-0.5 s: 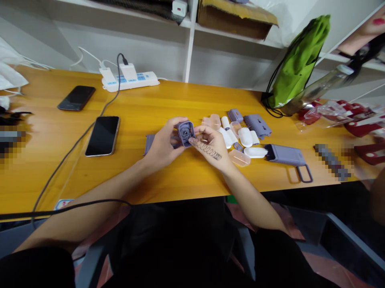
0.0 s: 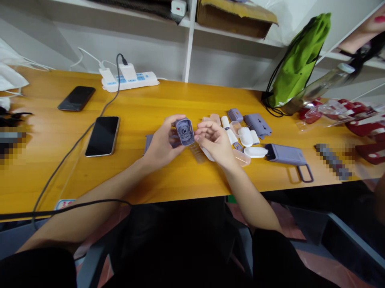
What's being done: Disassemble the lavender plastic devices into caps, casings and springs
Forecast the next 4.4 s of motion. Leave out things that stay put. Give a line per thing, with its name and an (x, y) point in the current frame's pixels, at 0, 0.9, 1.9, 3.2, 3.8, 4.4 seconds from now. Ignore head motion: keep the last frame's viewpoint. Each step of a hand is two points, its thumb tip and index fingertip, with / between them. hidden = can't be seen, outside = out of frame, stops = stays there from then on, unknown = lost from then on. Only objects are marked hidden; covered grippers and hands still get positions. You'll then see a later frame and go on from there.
left hand: (190, 146)/(185, 119) (194, 150)/(183, 120) (187, 132)/(183, 127) (187, 156)/(188, 118) (191, 155)/(190, 123) (190, 152)/(188, 124)
right hand: (193, 136)/(198, 128) (192, 133)/(195, 120) (193, 137)/(197, 122) (199, 132)/(199, 123) (176, 151)/(181, 127) (178, 151)/(183, 130)

